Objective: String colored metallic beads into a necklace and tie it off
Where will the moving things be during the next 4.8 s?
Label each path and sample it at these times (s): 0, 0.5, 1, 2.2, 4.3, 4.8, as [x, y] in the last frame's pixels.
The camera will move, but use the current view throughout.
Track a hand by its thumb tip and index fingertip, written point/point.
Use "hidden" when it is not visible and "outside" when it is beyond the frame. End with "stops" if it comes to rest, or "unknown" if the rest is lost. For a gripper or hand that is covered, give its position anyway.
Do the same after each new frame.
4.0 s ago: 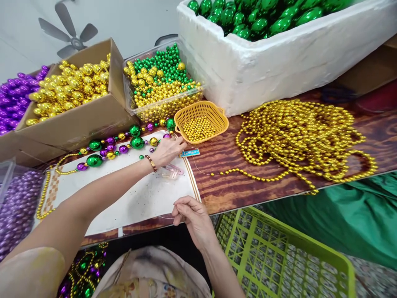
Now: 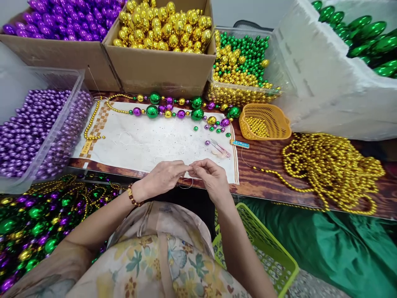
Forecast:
thin white thread: [186, 185] [264, 212] [251, 201] [196, 183] hidden hidden
left hand: [184, 171]/[195, 172] [190, 171]/[202, 165] [203, 186]/[215, 185] [203, 123]/[205, 124] [107, 29]/[101, 26] [105, 45]/[108, 45]

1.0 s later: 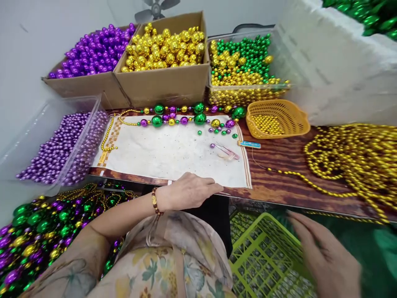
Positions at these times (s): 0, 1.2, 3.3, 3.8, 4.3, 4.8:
long thin beading needle: hidden [217, 163] hidden hidden hidden [208, 157]
thin white thread: [257, 204] [200, 187] hidden hidden hidden [188, 181]
small green bead: [200, 132] [203, 130] hidden hidden hidden [211, 169]
left hand: [206, 189]/[218, 189] [204, 128]/[207, 128] [119, 62]/[115, 60] [118, 74]/[120, 73] unknown

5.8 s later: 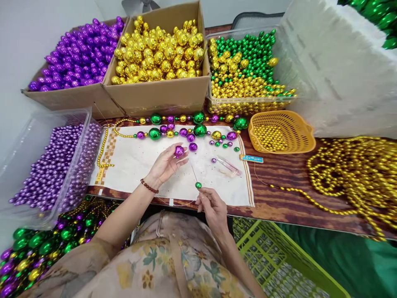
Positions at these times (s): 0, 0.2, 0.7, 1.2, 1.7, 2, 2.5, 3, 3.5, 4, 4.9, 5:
long thin beading needle: [195, 175] [188, 176] [190, 176] [194, 175] [195, 181] [195, 179] [199, 163] [225, 172] [226, 175] [225, 176] [209, 170] [208, 171]
small green bead: [198, 185] [194, 191] [196, 190] [196, 187] [195, 191] [196, 188] [200, 183] [223, 192] [227, 194] [227, 195] [216, 193] [216, 193]
large purple bead: [179, 152] [178, 150] [179, 150] [187, 160] [190, 165] [192, 167] [198, 171] [223, 183] [226, 185] [226, 186] [212, 180] [212, 181]
left hand: [177, 145]/[182, 144] [175, 143]/[180, 143] [176, 145]/[179, 145] [190, 163]/[189, 151] [193, 171]/[189, 155] [195, 172]/[189, 159] [205, 176]/[199, 166] [218, 144]/[221, 144] [242, 91]/[244, 87] [243, 83]/[247, 81] [202, 142]/[207, 143] [202, 141]/[205, 144]
right hand: [201, 193]/[198, 192] [198, 198]/[194, 197] [198, 197]/[195, 196] [198, 193]/[195, 193] [196, 196]/[192, 197] [197, 192]/[194, 194] [198, 187]/[199, 189] [223, 196]/[219, 201] [230, 198]/[223, 203] [230, 197]/[224, 202] [219, 198]/[215, 204] [219, 199]/[216, 204]

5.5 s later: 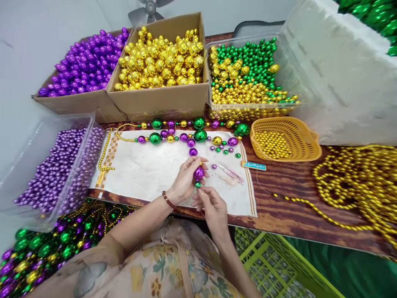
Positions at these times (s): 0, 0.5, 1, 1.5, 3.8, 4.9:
long thin beading needle: [225, 177] [250, 178] outside hidden [230, 195] [230, 195]
thin white thread: hidden [221, 186] [230, 199] [368, 273] [346, 212] [346, 212]
large purple bead: [198, 173] [198, 199] hidden hidden hidden hidden
small gold bead: [179, 160] [163, 165] [151, 169] [145, 169] hidden hidden
short gold bead strand: [102, 156] [102, 156] [112, 149] [129, 141] hidden hidden
large green bead: hidden hidden hidden hidden [364, 125] [265, 135]
large green bead: hidden hidden hidden hidden outside [272, 150]
left hand: [203, 158]/[206, 161] [212, 192]/[212, 198] [154, 169]/[154, 170] [145, 172]/[149, 167] outside outside
right hand: [202, 189]/[200, 192] [230, 182]/[230, 184] [357, 228]/[361, 240] outside outside/[385, 103] outside

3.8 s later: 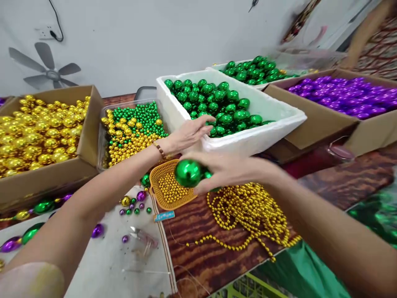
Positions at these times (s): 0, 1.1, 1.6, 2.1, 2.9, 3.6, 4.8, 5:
long thin beading needle: [146, 272] [146, 272] [146, 272] [146, 272] [146, 272] [146, 272] outside outside
thin white thread: [189, 275] [189, 275] [189, 275] [189, 275] [176, 273] [169, 271] outside outside
large green bead: [188, 173] [161, 178] stops
large green bead: [206, 173] [166, 193] stops
large green bead: hidden hidden hidden hidden [132, 269] outside outside outside
left hand: [212, 127]/[217, 125] [218, 125]/[210, 135] [220, 124]/[208, 135] [215, 123]/[215, 126] [98, 282]/[116, 260] outside outside outside
right hand: [196, 184]/[182, 162] [226, 126]/[226, 120] [242, 113]/[251, 113] unknown

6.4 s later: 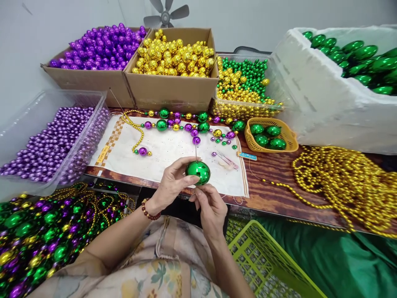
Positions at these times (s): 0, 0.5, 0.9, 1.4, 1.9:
long thin beading needle: [196, 157] [198, 157] [204, 163] [223, 171] [213, 171]
thin white thread: [233, 199] [234, 198] [237, 199] [206, 196] [204, 201]
large green bead: [198, 173] [199, 173] [207, 179] [223, 186] [217, 186]
left hand: [197, 177]/[197, 159] [201, 174]/[198, 160] [206, 178]/[205, 167] [215, 155]/[218, 154] [209, 147]/[210, 146]
right hand: [197, 190]/[193, 190] [198, 188]/[196, 188] [206, 190]/[204, 193] [222, 196]/[219, 199] [221, 198]/[219, 203]

